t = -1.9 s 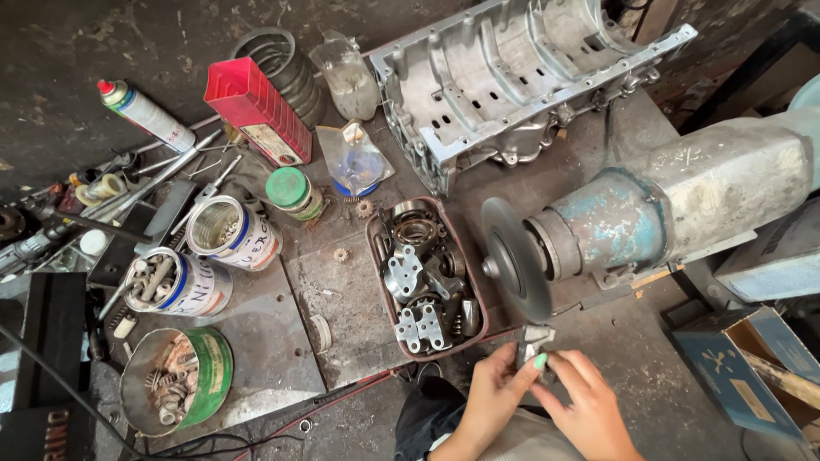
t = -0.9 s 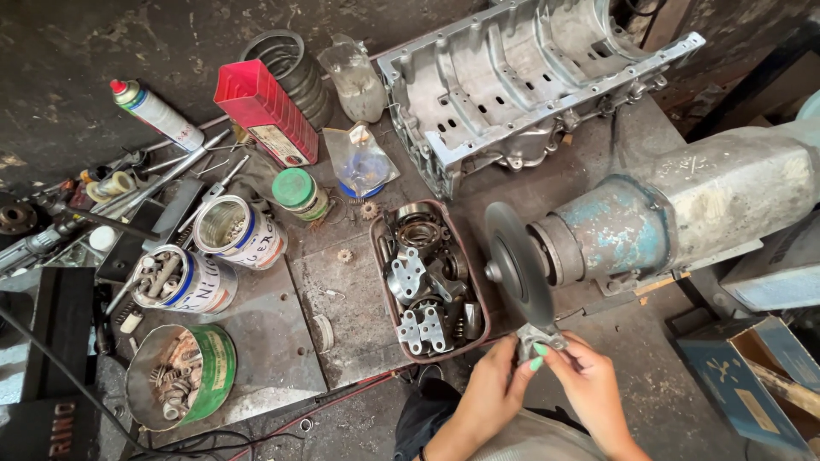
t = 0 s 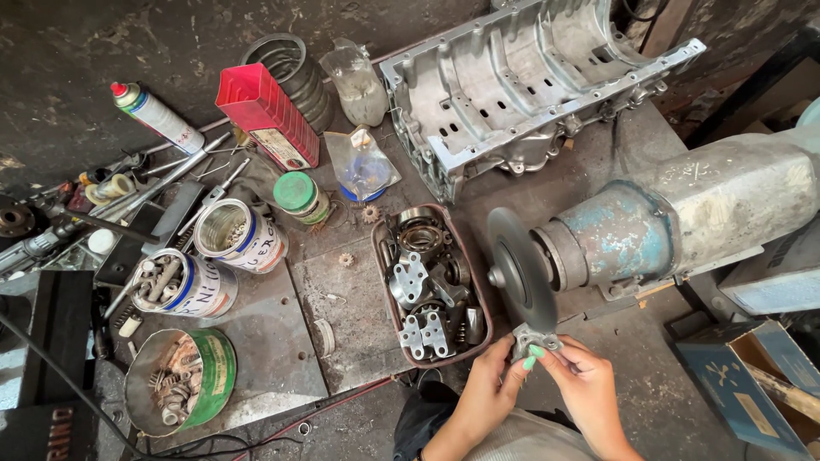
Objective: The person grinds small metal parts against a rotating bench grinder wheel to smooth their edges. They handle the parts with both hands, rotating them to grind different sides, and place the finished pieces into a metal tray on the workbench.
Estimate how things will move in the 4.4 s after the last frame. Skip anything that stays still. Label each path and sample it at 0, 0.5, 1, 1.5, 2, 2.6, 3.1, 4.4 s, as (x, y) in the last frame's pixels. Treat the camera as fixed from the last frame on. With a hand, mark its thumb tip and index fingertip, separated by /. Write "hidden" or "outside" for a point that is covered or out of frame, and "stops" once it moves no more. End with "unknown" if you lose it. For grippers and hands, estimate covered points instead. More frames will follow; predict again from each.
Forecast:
left hand: (530, 360)/(526, 343) (529, 359)/(529, 348) (525, 362)/(528, 346) (534, 378)/(528, 346) (538, 375)/(527, 349) (543, 356)/(534, 343) (527, 345)/(526, 338) (522, 347)/(521, 337)
right hand: (539, 352)/(541, 363) (539, 353)/(537, 351) (534, 355)/(534, 347) (543, 367)/(538, 355) (547, 365)/(553, 341) (569, 360)/(564, 336) (560, 350)/(580, 324) (555, 353)/(576, 327)

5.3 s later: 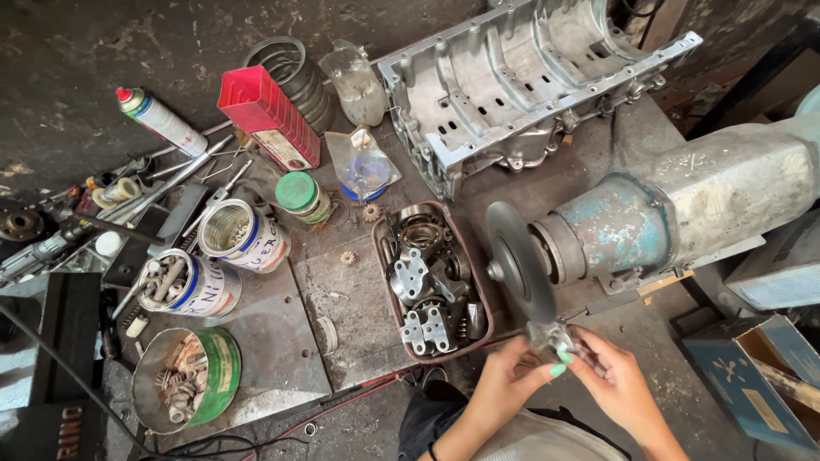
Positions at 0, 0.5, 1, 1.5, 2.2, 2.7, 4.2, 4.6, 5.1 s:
silver metal bracket with holes: (551, 338) (551, 336) (551, 335) (554, 335) (573, 335) (568, 334) (505, 353) (484, 311) (476, 297)
left hand: (560, 370)/(554, 348) (567, 364)/(569, 353) (567, 360)/(569, 346) (572, 362)/(573, 346) (580, 363)/(581, 350) (579, 358)/(581, 346) (465, 355)/(486, 333) (355, 324)/(360, 305) (353, 259)/(350, 236)
right hand: (567, 361)/(565, 332) (571, 352)/(566, 327) (567, 348)/(561, 325) (569, 350)/(562, 327) (585, 357)/(582, 327) (580, 354)/(582, 330) (521, 371)/(527, 356) (491, 326)/(494, 325) (467, 330)/(471, 324)

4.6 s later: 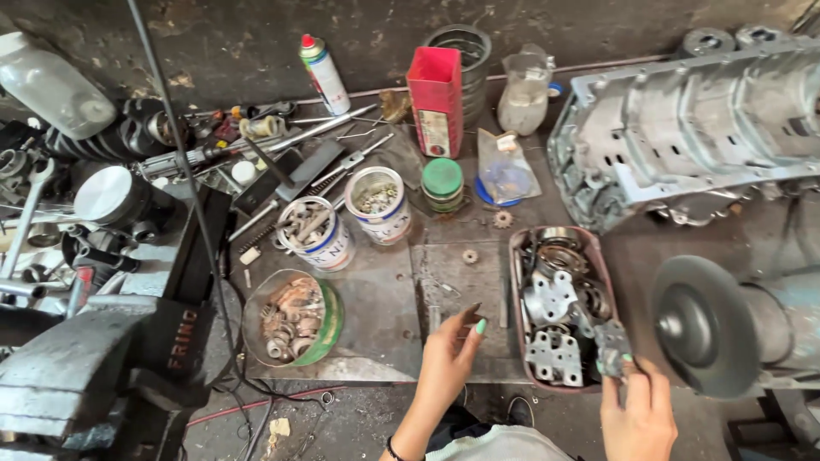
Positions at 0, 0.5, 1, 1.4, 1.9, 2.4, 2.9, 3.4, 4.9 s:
small rusty gear: (470, 256) (470, 256) (475, 247) (530, 324) (599, 387) (706, 402) (708, 395) (708, 393) (701, 402)
left hand: (481, 327)/(482, 308) (462, 257)/(465, 234) (474, 263)/(475, 237) (522, 341)/(526, 314) (609, 405)/(582, 381) (643, 421)/(606, 412) (645, 432)/(592, 417) (640, 433)/(588, 416) (631, 435)/(598, 419)
right hand: (618, 364)/(625, 365) (603, 364)/(609, 359) (578, 375)/(588, 356) (541, 348)/(552, 328) (605, 414)/(620, 382) (707, 416)/(722, 406) (710, 405)/(714, 396) (709, 401)/(705, 389) (711, 412)/(693, 395)

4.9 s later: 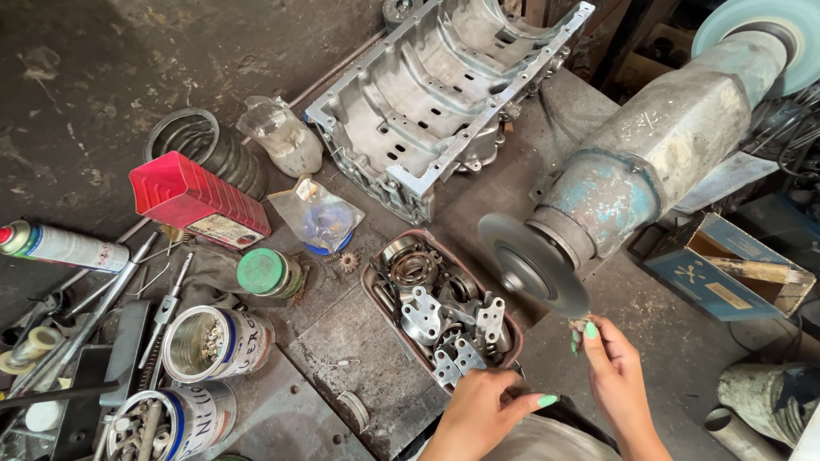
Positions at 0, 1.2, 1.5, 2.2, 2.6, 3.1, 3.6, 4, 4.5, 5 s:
small rusty gear: (580, 324) (591, 387) (591, 379) (596, 337) (584, 322) (585, 321) (582, 323) (581, 333) (590, 366) (608, 341)
left hand: (546, 400)/(520, 399) (601, 403)/(586, 376) (602, 392)/(586, 369) (596, 391)/(570, 368) (579, 390)/(550, 392) (577, 392)/(549, 389) (577, 393)/(549, 392) (578, 394)/(551, 390) (598, 393)/(570, 350) (621, 356)/(606, 341)
right hand: (589, 332)/(573, 323) (605, 395)/(605, 375) (603, 391)/(597, 364) (603, 347)/(603, 337) (590, 332)/(589, 320) (587, 330)/(589, 319) (585, 332)/(587, 321) (587, 344)/(584, 332) (601, 379)/(590, 363) (613, 352)/(606, 338)

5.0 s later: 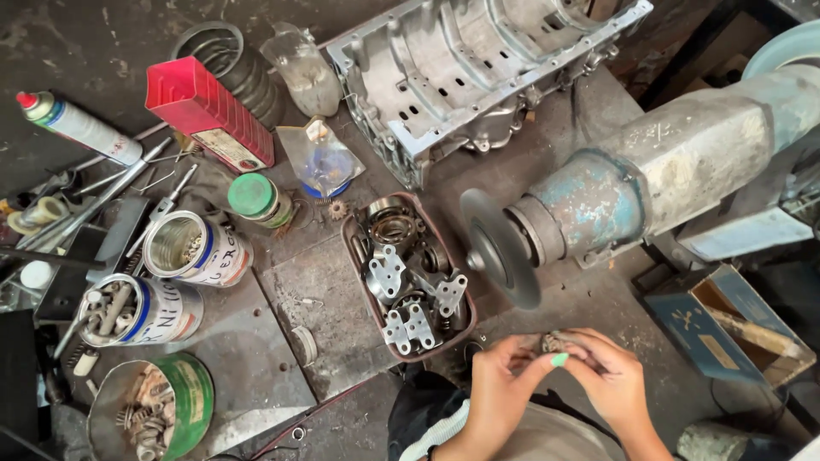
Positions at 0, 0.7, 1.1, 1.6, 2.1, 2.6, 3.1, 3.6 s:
small rusty gear: (555, 343) (546, 309) (541, 316) (540, 312) (541, 314) (541, 318) (537, 314) (548, 325)
left hand: (559, 358)/(550, 341) (554, 367)/(543, 355) (547, 357)/(548, 339) (552, 361)/(544, 325) (553, 362)/(545, 324) (546, 362)/(546, 342) (545, 358)/(547, 333) (533, 358)/(542, 343)
right hand: (558, 356)/(557, 342) (549, 319)/(551, 310) (549, 328)/(553, 319) (545, 324)/(550, 315) (539, 325)/(552, 315) (548, 332)/(553, 325) (541, 326)/(549, 317) (559, 337)/(558, 324)

